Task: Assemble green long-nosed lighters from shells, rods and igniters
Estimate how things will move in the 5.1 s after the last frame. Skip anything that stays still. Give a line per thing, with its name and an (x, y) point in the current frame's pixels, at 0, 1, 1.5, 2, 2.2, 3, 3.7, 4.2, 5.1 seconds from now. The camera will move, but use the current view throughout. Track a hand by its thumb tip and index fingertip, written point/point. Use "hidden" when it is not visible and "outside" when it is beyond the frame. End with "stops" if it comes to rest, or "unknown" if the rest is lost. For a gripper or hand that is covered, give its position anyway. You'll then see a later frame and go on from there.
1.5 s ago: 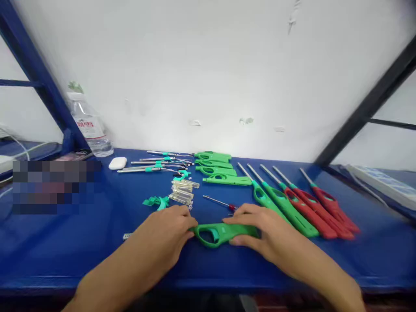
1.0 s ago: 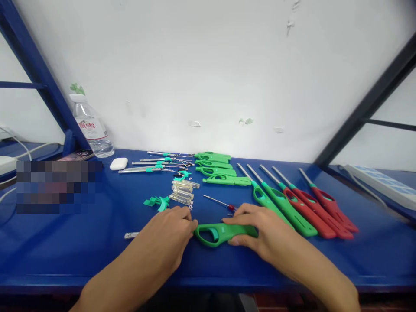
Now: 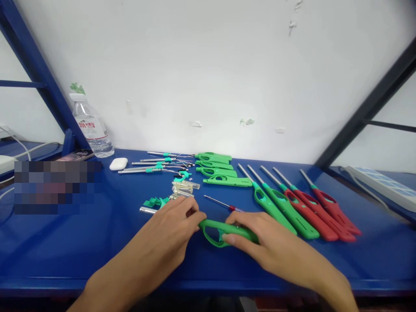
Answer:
green long-nosed lighter: (220, 230) (233, 226) (230, 225) (233, 232) (233, 233) (241, 241) (234, 219) (254, 186) (230, 220)
left hand: (183, 223)/(203, 232) (186, 219)/(218, 212) (186, 214)/(215, 209) (196, 217)/(224, 213) (194, 217)/(222, 212) (202, 236)/(208, 248) (198, 205)/(210, 208) (202, 210)/(215, 214) (195, 212)/(224, 202)
right hand: (223, 234)/(227, 239) (242, 227)/(235, 225) (237, 223)/(230, 220) (237, 227)/(236, 237) (232, 229)/(242, 250) (253, 237)/(241, 231) (270, 217)/(242, 209) (271, 208)/(274, 199) (251, 203)/(235, 208)

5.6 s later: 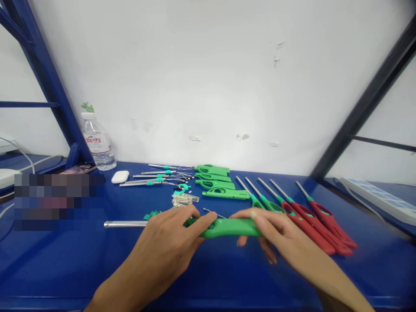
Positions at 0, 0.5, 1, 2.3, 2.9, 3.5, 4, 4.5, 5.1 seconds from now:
green long-nosed lighter: (214, 227) (208, 235) (204, 232) (209, 239) (209, 240) (209, 243) (208, 243) (215, 246) (216, 247)
small screwdriver: (218, 215) (218, 215) (218, 215) (218, 215) (218, 215) (218, 215) (231, 220) (244, 211) (250, 214)
left hand: (200, 224)/(216, 219) (202, 240)/(218, 226) (205, 243)/(212, 228) (204, 247)/(213, 237) (205, 249)/(211, 243) (203, 251)/(209, 249) (204, 250)/(212, 246) (210, 250)/(226, 239) (209, 250)/(228, 242)
right hand: (242, 215)/(229, 217) (221, 225)/(222, 241) (236, 229)/(232, 228) (233, 232)/(232, 236) (228, 233)/(232, 238) (228, 233)/(231, 240) (237, 218)/(239, 225) (253, 207)/(254, 208) (253, 205)/(246, 198)

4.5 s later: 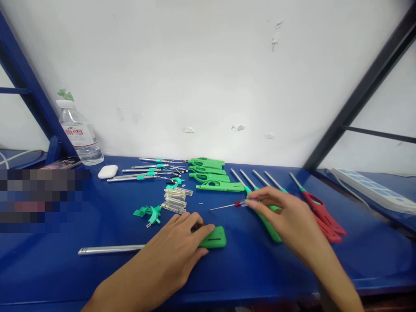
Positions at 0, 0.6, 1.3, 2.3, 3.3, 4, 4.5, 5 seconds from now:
small screwdriver: (237, 205) (241, 208) (231, 212) (236, 209) (236, 208) (236, 209) (232, 209) (235, 214)
right hand: (247, 200)/(248, 201) (247, 198)/(239, 191) (229, 205)/(221, 197) (227, 204)/(230, 191) (228, 204)/(228, 192) (227, 205)/(225, 194) (236, 200)/(227, 178) (229, 203)/(225, 198)

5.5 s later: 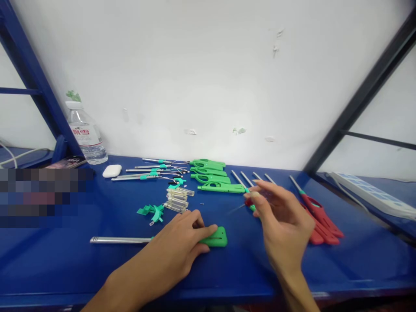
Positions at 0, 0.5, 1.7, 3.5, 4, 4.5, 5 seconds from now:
green long-nosed lighter: (209, 240) (209, 239) (264, 210) (285, 206) (283, 206) (286, 207) (299, 201)
small screwdriver: (248, 203) (227, 205) (226, 211) stops
green long-nosed lighter: hidden (250, 194) (250, 194) (294, 204) (292, 202) (295, 200) (308, 198)
green long-nosed lighter: (288, 226) (288, 226) (288, 226) (305, 205) (302, 202) (305, 200) (318, 199)
red long-nosed lighter: (291, 213) (291, 213) (291, 213) (291, 213) (291, 213) (291, 213) (356, 215)
red long-nosed lighter: (321, 229) (321, 229) (321, 229) (321, 229) (321, 229) (321, 229) (366, 216)
red long-nosed lighter: (316, 209) (316, 209) (316, 209) (316, 209) (316, 209) (316, 209) (358, 208)
left hand: (204, 244)/(221, 234) (199, 242)/(221, 230) (197, 219)/(216, 222) (201, 224)/(215, 231) (202, 225)/(216, 233) stops
right hand: (251, 193)/(252, 184) (231, 208)/(228, 204) (276, 212)/(274, 219) (293, 214)/(303, 225) (286, 213)/(294, 221) (289, 213)/(297, 217) (302, 206)/(312, 212)

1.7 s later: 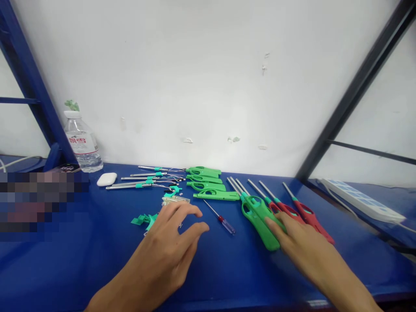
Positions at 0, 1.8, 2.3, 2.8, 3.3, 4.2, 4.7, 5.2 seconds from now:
green long-nosed lighter: (257, 218) (278, 214) (276, 214) (279, 215) (291, 208) stops
green lighter shell half: (217, 195) (217, 195) (217, 195) (217, 195) (217, 195) (216, 195) (231, 202) (224, 228)
green lighter shell half: hidden hidden hidden hidden hidden (216, 198) (231, 206) (224, 236)
green long-nosed lighter: (262, 211) (286, 212) (284, 210) (287, 208) (299, 205) (302, 208) stops
green long-nosed lighter: (273, 214) (295, 213) (293, 209) (296, 207) (309, 206) (317, 215) stops
red long-nosed lighter: (280, 210) (280, 210) (280, 210) (280, 210) (339, 222) stops
red long-nosed lighter: (292, 213) (292, 213) (292, 213) (292, 213) (348, 223) stops
red long-nosed lighter: (307, 215) (307, 215) (307, 215) (307, 215) (343, 215) stops
left hand: (192, 229)/(211, 232) (196, 234)/(210, 240) (197, 235)/(211, 243) (196, 235)/(210, 244) (196, 236)/(211, 244) (196, 236)/(207, 244) (185, 222)/(199, 204) (189, 233)/(199, 218)
right hand: (270, 219)/(268, 227) (286, 222)/(297, 233) (280, 220)/(288, 228) (283, 221)/(291, 224) (295, 213)/(305, 219) (228, 203)/(227, 193) (246, 213)/(245, 208) (245, 235)/(239, 224)

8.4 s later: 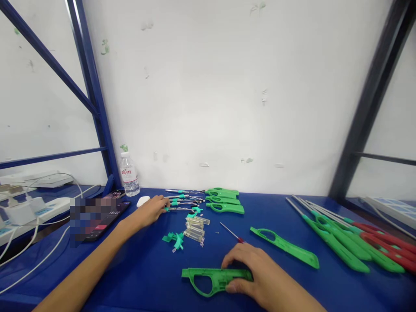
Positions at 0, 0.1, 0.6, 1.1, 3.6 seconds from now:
metal rod with teal collar and wires: (167, 209) (167, 207) (176, 214) (182, 250) (185, 262)
left hand: (172, 212)/(172, 204) (171, 211)/(172, 203) (174, 213)/(182, 208) (184, 252)/(191, 248) (176, 264)/(188, 278)

